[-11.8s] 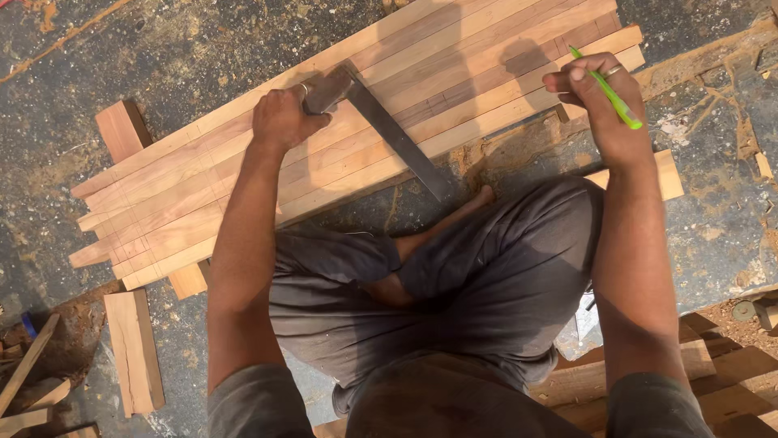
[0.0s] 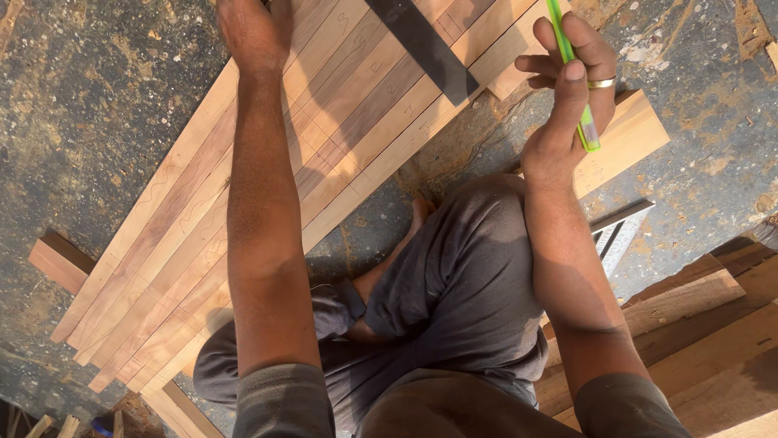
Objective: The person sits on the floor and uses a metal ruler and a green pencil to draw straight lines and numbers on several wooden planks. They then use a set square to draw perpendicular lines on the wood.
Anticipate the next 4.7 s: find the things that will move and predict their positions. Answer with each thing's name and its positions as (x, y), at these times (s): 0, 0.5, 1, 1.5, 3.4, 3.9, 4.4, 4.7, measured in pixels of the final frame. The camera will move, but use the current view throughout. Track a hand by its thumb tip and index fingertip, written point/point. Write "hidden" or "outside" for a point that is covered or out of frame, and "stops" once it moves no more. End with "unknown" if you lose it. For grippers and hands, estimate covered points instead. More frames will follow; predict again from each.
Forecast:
black metal try square: (401, 17) (378, 18) (378, 22) (378, 20) (369, 3) (371, 4) (386, 5) outside
green pencil: (571, 67) (569, 53) (566, 50) (564, 51) hidden (447, 18) (506, 48) outside

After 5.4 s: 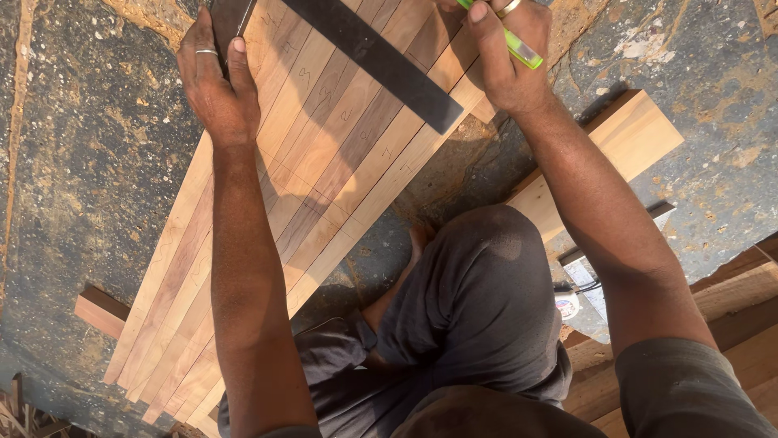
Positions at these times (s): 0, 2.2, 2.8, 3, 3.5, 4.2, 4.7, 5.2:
black metal try square: (348, 30) (355, 27) (363, 25) (372, 31) (366, 31) (354, 27) (361, 27) (350, 17)
green pencil: (501, 32) (396, 3) (465, 63) (500, 102) (484, 81) (462, 50) (523, 115) outside
left hand: (240, 39)/(207, 10) (250, 42)/(242, 12) (251, 33)/(247, 6) (254, 34)/(250, 10) (253, 40)/(238, 9) (248, 39)/(236, 9) (249, 32)/(238, 3) (243, 29)/(215, 0)
right hand: (479, 7)/(458, 9) (388, 18)/(400, 20) (449, 75)/(444, 58) (488, 108)/(483, 95) unknown

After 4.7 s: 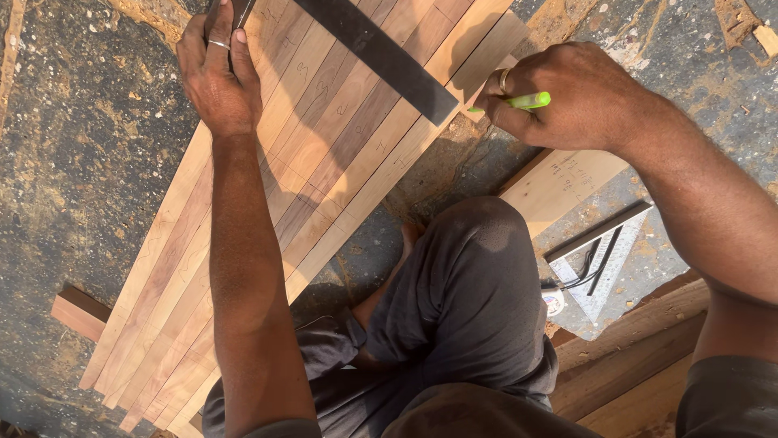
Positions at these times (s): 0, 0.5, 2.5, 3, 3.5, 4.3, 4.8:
black metal try square: (350, 27) (339, 17) outside outside outside outside outside
green pencil: (511, 105) outside (491, 4) hidden hidden (505, 34) (520, 59)
left hand: (239, 33)/(228, 4) (233, 30)/(205, 2) (234, 3)/outside (255, 8)/outside (256, 12)/outside (256, 9)/outside (255, 6)/outside
right hand: (490, 98)/(486, 89) outside outside/(465, 1) outside unknown

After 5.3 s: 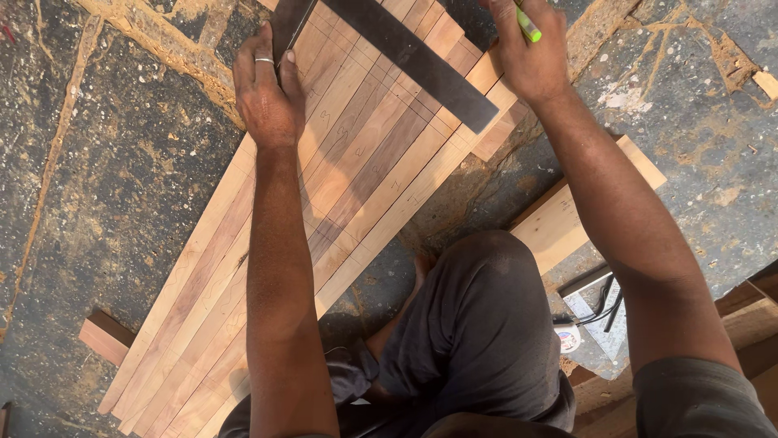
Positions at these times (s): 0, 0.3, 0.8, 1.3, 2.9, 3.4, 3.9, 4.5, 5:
black metal try square: (389, 35) (390, 38) (389, 26) (380, 34) (392, 27) (389, 28) (395, 31) (409, 36) (407, 41)
green pencil: (520, 17) (525, 18) (500, 21) (490, 21) hidden hidden outside (550, 96) (450, 20)
left hand: (287, 51)/(267, 23) (290, 50)/(276, 27) (295, 37)/(263, 15) (287, 40)/(260, 18) (295, 39)/(266, 12) (293, 41)/(280, 16) (301, 44)/(289, 19) (305, 43)/(293, 22) (306, 46)/(295, 22)
right hand: outside outside (478, 4)/(476, 24) (469, 7)/(467, 29) outside unknown

